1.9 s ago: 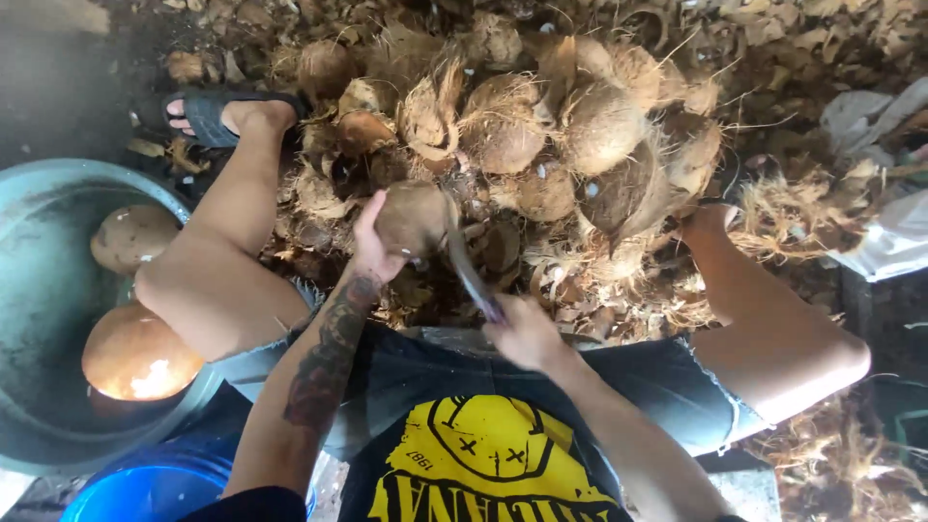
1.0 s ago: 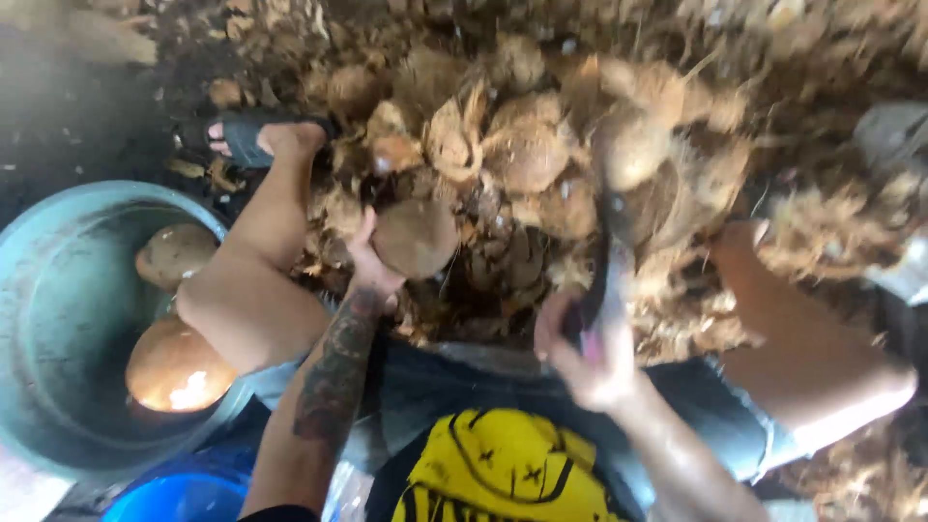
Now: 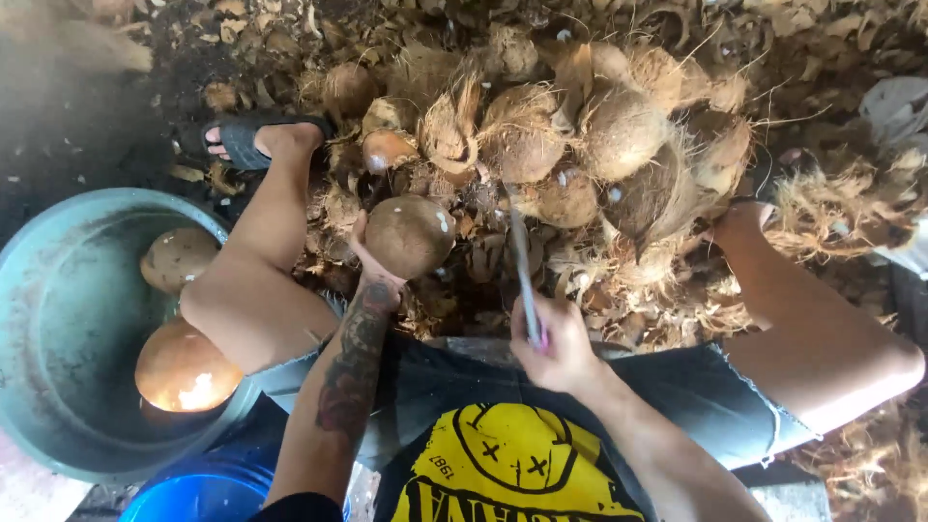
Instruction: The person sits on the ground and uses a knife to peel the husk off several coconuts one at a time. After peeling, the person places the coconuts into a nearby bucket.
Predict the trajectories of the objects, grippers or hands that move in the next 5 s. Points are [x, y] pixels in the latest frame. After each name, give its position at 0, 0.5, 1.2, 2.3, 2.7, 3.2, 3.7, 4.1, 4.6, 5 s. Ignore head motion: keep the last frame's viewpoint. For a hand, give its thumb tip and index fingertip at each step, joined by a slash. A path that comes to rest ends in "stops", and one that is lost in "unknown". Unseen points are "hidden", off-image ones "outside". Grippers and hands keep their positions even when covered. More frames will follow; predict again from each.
curved knife: [523, 276] [551, 241] [493, 309] [488, 298] [501, 249] [500, 248] [464, 323] stops
smooth brown peeled coconut: [409, 236] [400, 230] [445, 239] [441, 245] [446, 246] [444, 235] [265, 172] [239, 260] [237, 273] [223, 246]
orange white-spotted peeled coconut: [188, 367] [188, 367] [188, 367] [188, 367] [188, 367] [188, 367] [188, 367] [183, 359] [183, 354] [162, 338]
left hand: [363, 217]/[399, 205] [362, 191]/[419, 179] [423, 209]/[438, 209] [421, 215]/[438, 216] [428, 223]/[438, 219] [422, 213]/[424, 206] [166, 267]/[134, 214] [240, 360]/[152, 336] [223, 352]/[164, 327] [202, 332]/[135, 324]
right hand: [518, 336]/[519, 340] [533, 296]/[532, 298] [527, 332]/[514, 323] [516, 333]/[511, 328] [516, 305]/[523, 287] [518, 286]/[528, 267] [195, 246]/[167, 168] [171, 321]/[157, 253] [204, 324]/[160, 275] [216, 278]/[150, 255]

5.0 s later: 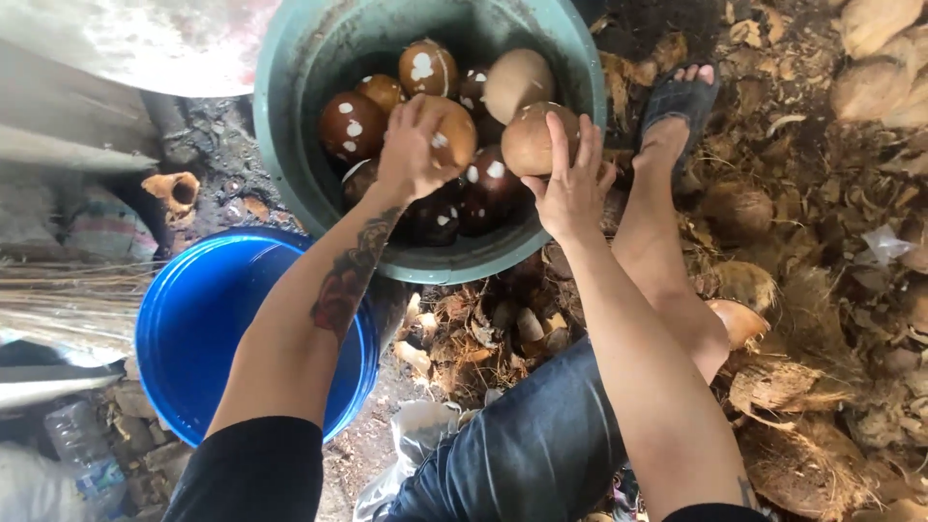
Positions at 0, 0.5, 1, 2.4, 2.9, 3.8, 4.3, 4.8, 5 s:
curved knife: [624, 496] [624, 496] [624, 496] outside outside outside outside outside outside
smooth brown peeled coconut: [541, 141] [518, 91] stops
left hand: [458, 176]/[445, 106] [520, 124]/[531, 82] [731, 365]/[735, 329] [616, 453]/[644, 474] [553, 349]/[548, 340] [617, 415]/[633, 411] [562, 328]/[554, 320] outside/[688, 489] outside/[671, 494]
right hand: [533, 180]/[550, 117] [625, 144]/[645, 102] [784, 493]/[758, 495] outside outside outside outside outside outside

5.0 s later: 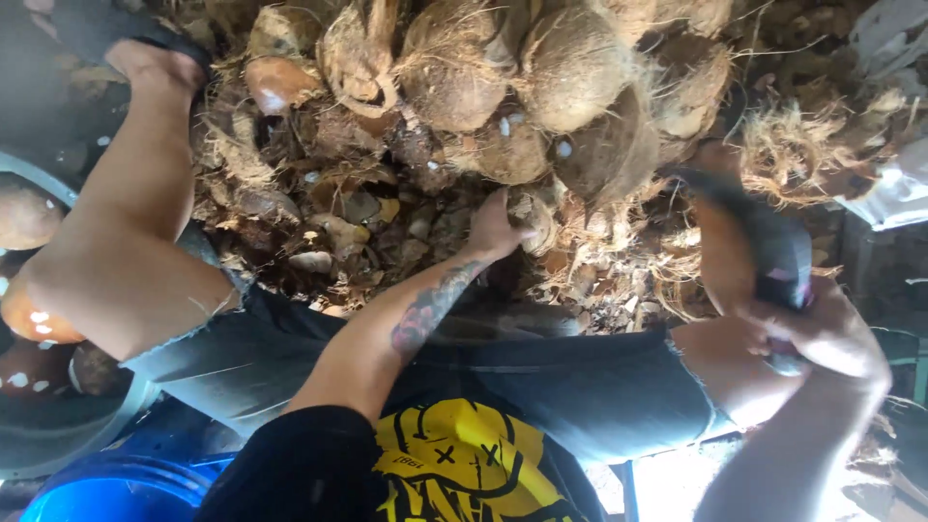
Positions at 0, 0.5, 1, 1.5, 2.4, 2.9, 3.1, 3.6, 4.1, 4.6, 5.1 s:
curved knife: [766, 239] [801, 213] [515, 172] [507, 202] [440, 215] hidden hidden hidden hidden hidden [487, 248]
small pale-husked coconut: [531, 220] [515, 239] [329, 270] [269, 246] [280, 248] [237, 414] [259, 375] [265, 359] [332, 233] [379, 210] [291, 201]
tuft of coconut husk fiber: hidden hidden hidden hidden [386, 160] [422, 227] [433, 235] [482, 154] outside hidden hidden
left hand: [538, 230]/[514, 195] [510, 220]/[495, 199] [386, 116]/[382, 131] [322, 171]/[364, 147] [280, 173]/[322, 148] [392, 231]/[410, 190] [396, 237]/[424, 194] [414, 247]/[454, 161] [291, 187]/[358, 159] [308, 160]/[356, 152] [266, 145]/[342, 134]
right hand: [744, 309]/[754, 330] [684, 250]/[688, 251] [427, 219]/[456, 224] [444, 289]/[450, 312] [465, 260]/[472, 234] [494, 145]/[442, 220] [535, 120]/[476, 187] [698, 93]/[575, 69] outside [839, 162]/[870, 114] [495, 269]/[499, 240]

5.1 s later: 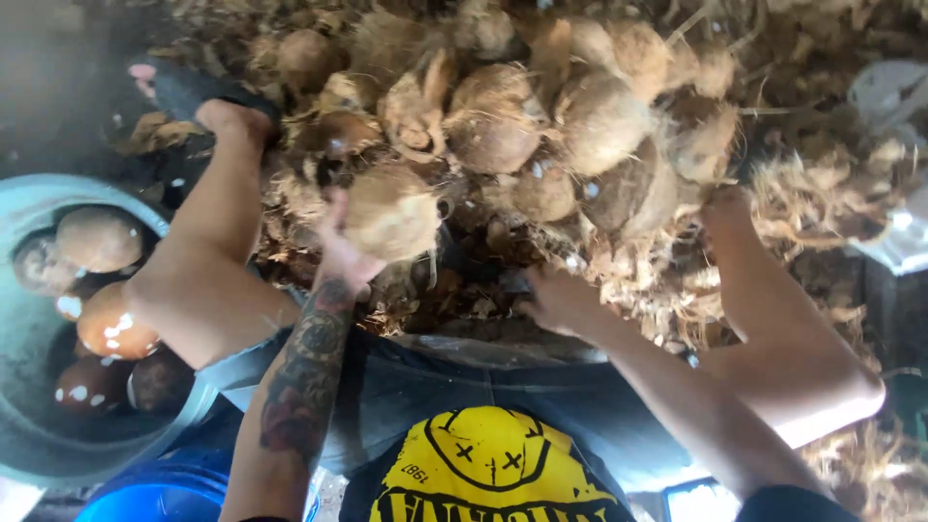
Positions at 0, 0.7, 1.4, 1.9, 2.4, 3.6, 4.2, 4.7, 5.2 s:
curved knife: [515, 284] [535, 267] [546, 308] [510, 292] [466, 267] [488, 280] [470, 281] [501, 286] [469, 298]
small pale-husked coconut: [390, 213] [403, 220] [409, 223] [415, 223] [400, 228] [402, 234] [427, 236] [413, 244] [409, 238]
left hand: [340, 182]/[400, 175] [372, 194]/[402, 195] [386, 203]/[394, 198] [377, 193]/[408, 193] [362, 201]/[397, 193] [366, 199]/[402, 193] [405, 206]/[417, 201] [368, 197]/[407, 205] [372, 197]/[409, 199]
right hand: [523, 304]/[526, 277] [540, 351]/[538, 342] [489, 406]/[482, 425] [484, 388]/[487, 406] [487, 345]/[496, 348] [499, 344]/[500, 355] [496, 359]/[498, 365] [502, 347]/[504, 358] [481, 356]/[486, 371]

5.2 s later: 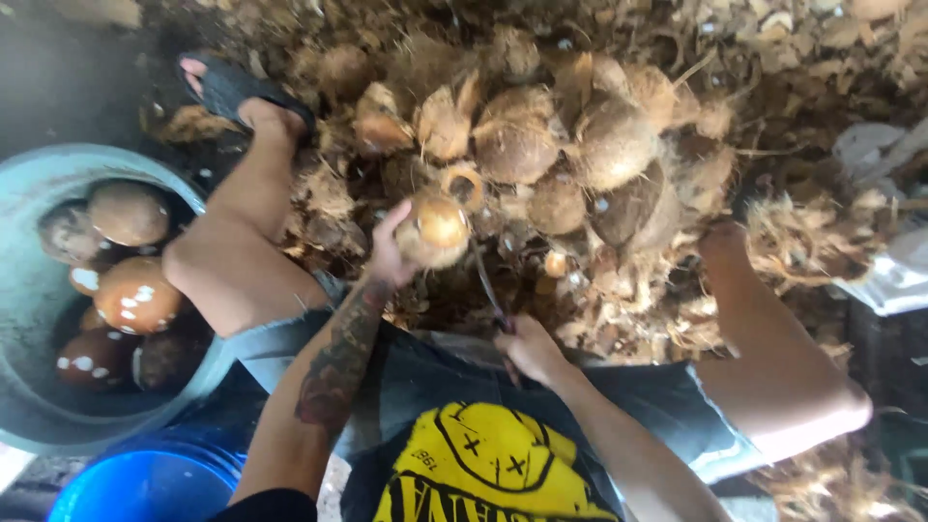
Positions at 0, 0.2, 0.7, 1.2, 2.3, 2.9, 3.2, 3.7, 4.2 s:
curved knife: [489, 287] [534, 298] [539, 268] [534, 274] [547, 260] [560, 289] [499, 277] [500, 280] [498, 289]
left hand: [405, 186]/[436, 194] [399, 196]/[429, 197] [407, 198]/[435, 201] [401, 200]/[430, 196] [392, 193]/[422, 189] [417, 199]/[438, 204] [430, 201]/[436, 195] [404, 193]/[433, 196] [425, 204]/[439, 216]
right hand: [496, 343]/[500, 358] [511, 341]/[512, 351] [519, 323]/[519, 345] [523, 320]/[521, 333] [528, 316]/[529, 343] [527, 315]/[524, 326] [506, 343]/[512, 353] [511, 335]/[513, 338] [523, 337]/[527, 339]

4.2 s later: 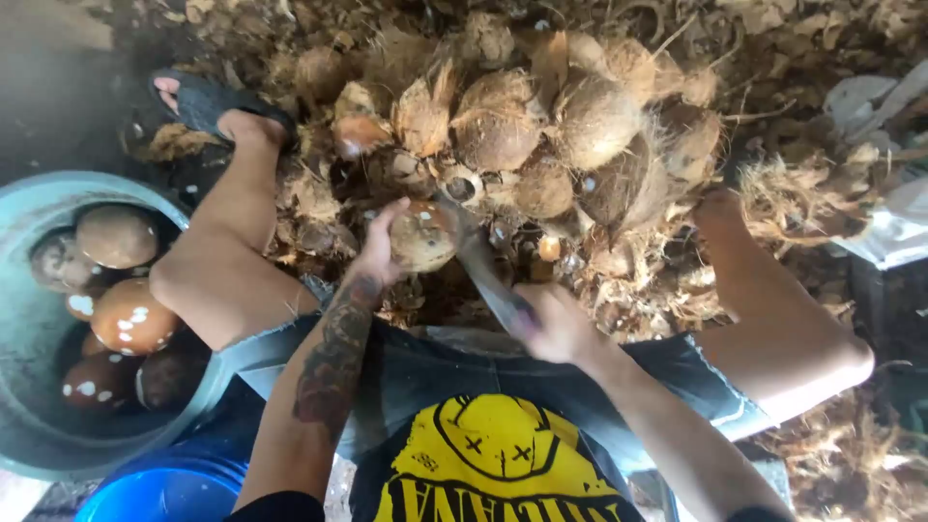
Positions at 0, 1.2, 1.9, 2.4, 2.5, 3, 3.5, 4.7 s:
curved knife: [490, 278] [515, 273] [478, 266] [490, 274] [509, 264] [509, 267] [479, 266] [517, 303]
small pale-husked coconut: [422, 236] [421, 217] [422, 216] [418, 219] [418, 227] [422, 225] [424, 233] [433, 211]
left hand: [412, 198]/[427, 209] [392, 191]/[404, 177] [401, 187]/[424, 193] [394, 186]/[417, 192] [389, 185]/[419, 190] [376, 186]/[405, 188] [403, 193]/[423, 193] [406, 183]/[428, 187]
right hand: [519, 325]/[523, 326] [505, 319]/[501, 330] [506, 336]/[512, 343] [500, 328]/[499, 339] [513, 318]/[510, 337] [511, 322]/[508, 325] [507, 333]/[515, 344] [486, 294]/[487, 285]

